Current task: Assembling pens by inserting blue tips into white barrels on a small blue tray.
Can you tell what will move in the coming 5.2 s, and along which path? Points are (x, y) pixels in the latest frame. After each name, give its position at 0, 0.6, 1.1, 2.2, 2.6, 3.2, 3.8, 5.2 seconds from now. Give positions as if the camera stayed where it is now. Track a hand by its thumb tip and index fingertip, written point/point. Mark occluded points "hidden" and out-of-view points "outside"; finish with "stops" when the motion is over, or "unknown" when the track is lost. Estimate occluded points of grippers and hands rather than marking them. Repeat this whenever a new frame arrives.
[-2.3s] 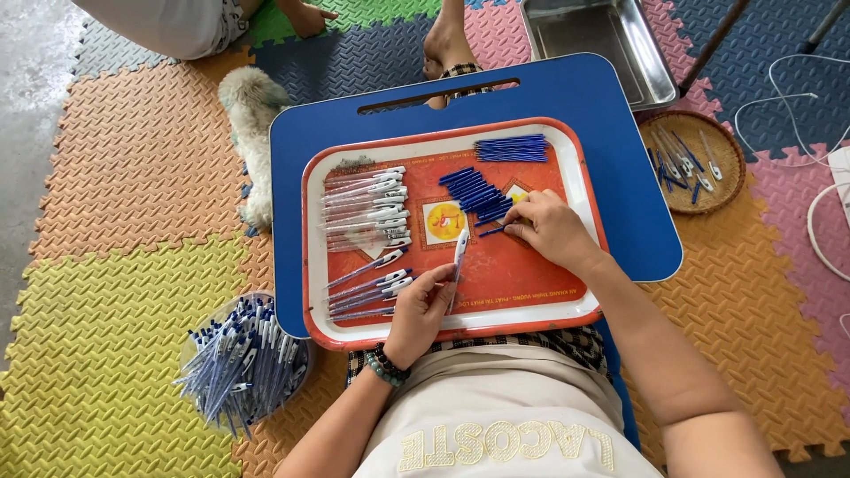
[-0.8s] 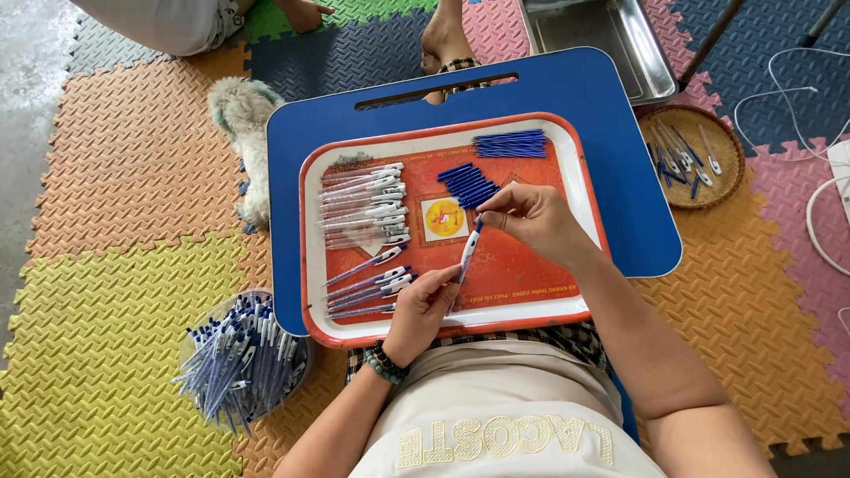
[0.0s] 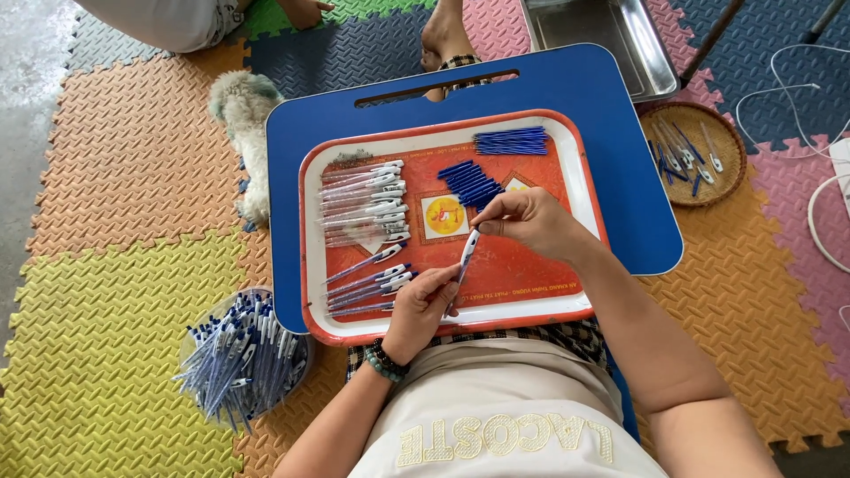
white and clear pen barrel: (465, 262) (465, 260) (373, 251) hidden hidden hidden hidden hidden
blue pen tip: (475, 230) (477, 227) (405, 235) hidden hidden hidden hidden hidden
white and clear pen barrel: hidden hidden hidden (375, 237) (458, 246) (461, 260) (449, 254) (459, 257)
thin blue ink refill: hidden hidden hidden hidden hidden hidden (510, 151) (491, 208)
left hand: (454, 285)/(460, 267) (453, 285)/(458, 266) (346, 275)/(360, 249) (360, 236)/(359, 230) (455, 265)/(459, 254) (455, 277)/(460, 266) (447, 274)/(454, 260) (452, 280)/(456, 257)
right hand: (479, 227)/(473, 223) (477, 227)/(478, 228) (432, 166)/(435, 161) (464, 184)/(461, 171) (458, 208)/(463, 190) (471, 232)/(471, 221) (533, 151)/(533, 148) (513, 188)/(512, 180)

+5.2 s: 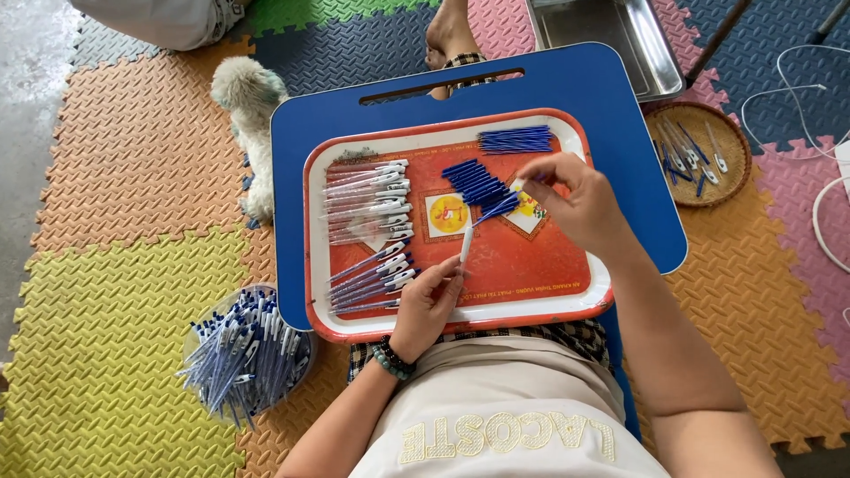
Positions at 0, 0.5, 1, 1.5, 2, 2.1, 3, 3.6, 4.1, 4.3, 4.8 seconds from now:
blue pen tip: hidden (492, 216) (490, 213) (492, 229) (479, 242) (479, 219) (480, 224) (478, 215) (465, 221) (467, 221) (472, 225)
right hand: (519, 187)/(518, 178) (492, 201)/(492, 197) (500, 215)/(502, 211) (504, 226)/(498, 222) (476, 224)/(474, 218) (485, 206)/(482, 203) (481, 211)/(478, 202) (487, 198)/(477, 193) (466, 214)/(459, 206) (471, 213)/(461, 214) (474, 219)/(465, 225)

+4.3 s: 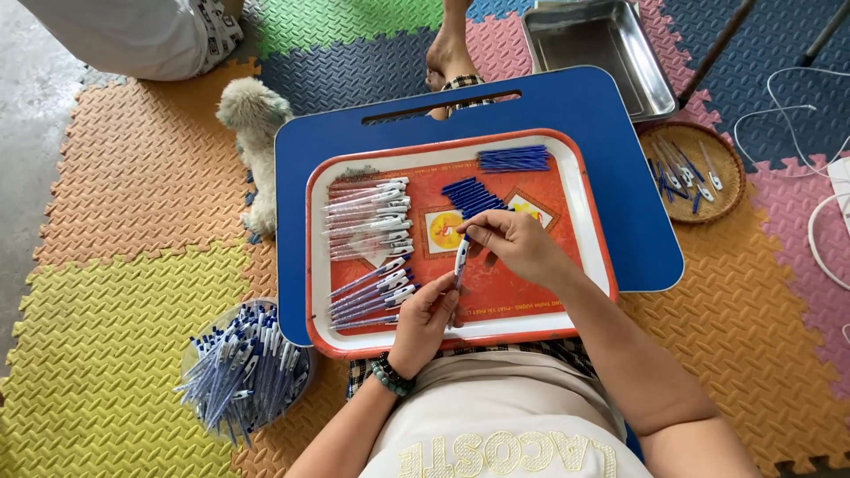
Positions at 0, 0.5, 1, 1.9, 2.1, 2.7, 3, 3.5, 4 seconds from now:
white and clear pen barrel: (460, 267) (463, 269) (381, 260) hidden hidden hidden hidden hidden hidden
white and clear pen barrel: hidden hidden hidden (372, 225) (374, 222) (440, 250) (453, 261) (449, 270) (451, 269)
left hand: (452, 295)/(458, 273) (455, 296)/(461, 277) (356, 284)/(374, 258) (364, 233)/(370, 222) (361, 234)/(368, 224) (444, 261)/(447, 247) (456, 275)/(459, 261) (451, 284)/(453, 267) (451, 290)/(450, 266)
right hand: (471, 229)/(460, 230) (473, 235)/(464, 240) (427, 170)/(430, 169) (388, 167)/(381, 160) (399, 172)/(389, 161) (442, 211)/(444, 196) (458, 230)/(457, 222) (508, 224)/(508, 217) (513, 228)/(516, 216)

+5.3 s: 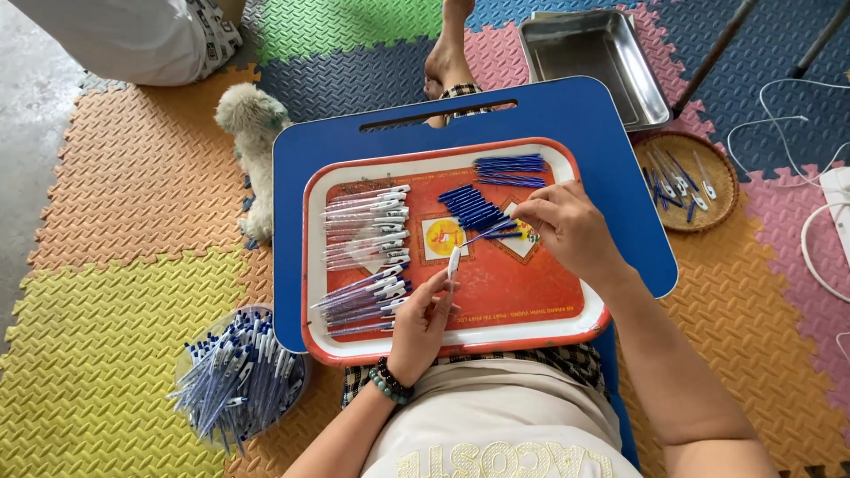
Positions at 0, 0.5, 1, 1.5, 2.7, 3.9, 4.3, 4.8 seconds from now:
white and clear pen barrel: (452, 272) (459, 275) (456, 276) (458, 278) (456, 276) (452, 274) (442, 271) (370, 277)
blue pen tip: (501, 235) (501, 235) (489, 236) (480, 246) (465, 243) (460, 246) (453, 243) (399, 265)
left hand: (446, 297)/(447, 269) (450, 299)/(454, 271) (448, 301)/(451, 272) (449, 300)/(453, 271) (448, 300)/(452, 272) (449, 300)/(449, 275) (436, 297)/(440, 274) (336, 294)/(353, 280)
right hand: (519, 217)/(516, 215) (490, 226)/(479, 222) (498, 241)/(497, 238) (495, 243)/(491, 239) (467, 237)/(462, 231) (459, 247)/(459, 247) (444, 217)/(445, 219) (398, 172)/(394, 170)

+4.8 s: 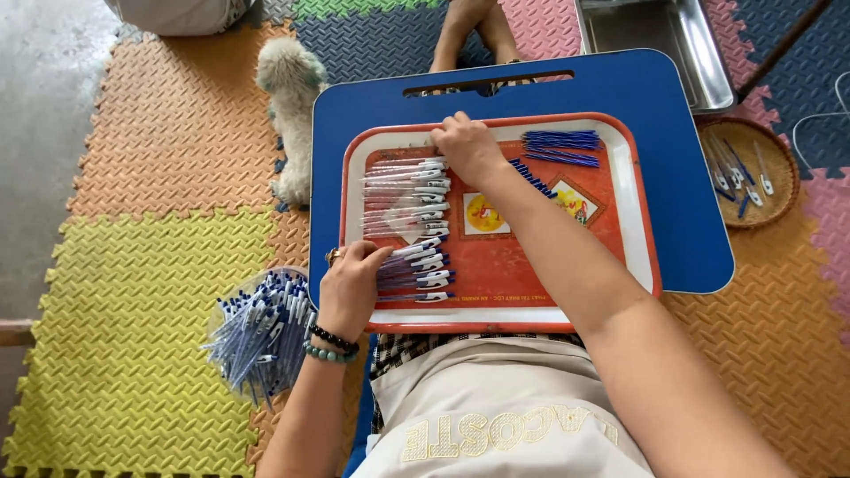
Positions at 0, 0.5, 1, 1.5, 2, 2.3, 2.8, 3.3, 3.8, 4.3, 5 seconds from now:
white and clear pen barrel: hidden (413, 212) (449, 211) (488, 243) (492, 251) (489, 260) (497, 265) (495, 268) (480, 266) (481, 260) (493, 263)
thin blue ink refill: hidden hidden hidden hidden hidden (557, 166) (570, 198) (554, 210) (569, 178) (541, 166) (525, 201)
left hand: (373, 265)/(390, 252) (399, 225)/(406, 209) (440, 234)/(449, 216) (482, 264)/(491, 241) (484, 270)/(496, 253) (483, 276)/(495, 261) (489, 285)/(500, 274) (487, 290)/(499, 272) (476, 285)/(484, 260) (478, 279)/(485, 253) (486, 283)/(493, 261)
right hand: (441, 144)/(437, 142) (462, 177)/(455, 164) (520, 197)/(523, 179) (510, 209)/(511, 193) (530, 195)/(532, 188) (575, 172)/(579, 168) (596, 177)/(599, 181) (590, 175)/(579, 168) (589, 160)/(592, 133) (546, 169)/(555, 138) (530, 199)/(547, 149)

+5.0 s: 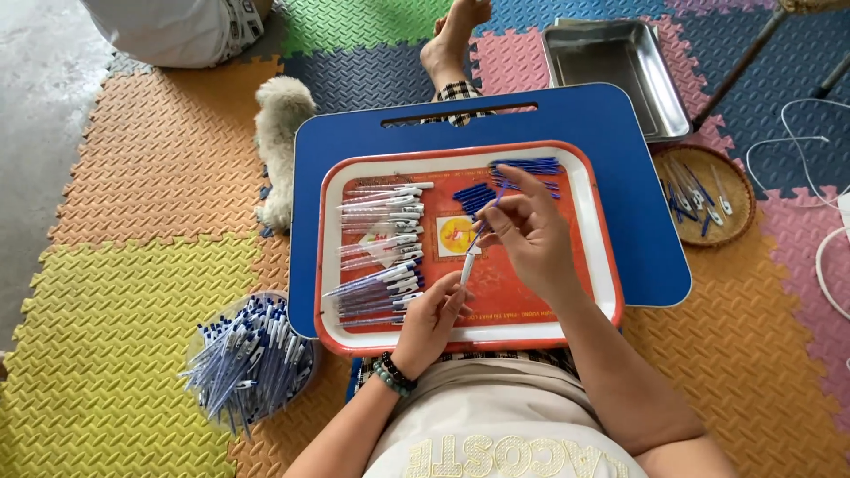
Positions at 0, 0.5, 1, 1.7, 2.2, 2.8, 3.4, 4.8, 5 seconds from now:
white and clear pen barrel: (465, 276) (462, 277) (464, 278) (457, 271) (461, 273) (460, 266) stops
blue pen tip: hidden hidden hidden (513, 239) (487, 238) (470, 224) (477, 225) (472, 235) (469, 236)
left hand: (459, 295)/(466, 274) (457, 295)/(464, 272) (457, 297)/(464, 274) (451, 294)/(456, 268) (453, 295)/(458, 267) (453, 290)/(459, 264) (444, 285)/(448, 258) (447, 292)/(456, 270) (443, 291)/(450, 269)
right hand: (493, 212)/(506, 167) (505, 206)/(524, 163) (491, 216)/(497, 173) (523, 245)/(526, 237) (502, 235)/(496, 231) (480, 218)/(473, 220) (490, 211)/(490, 217) (476, 229)/(472, 227) (472, 231)/(469, 234)

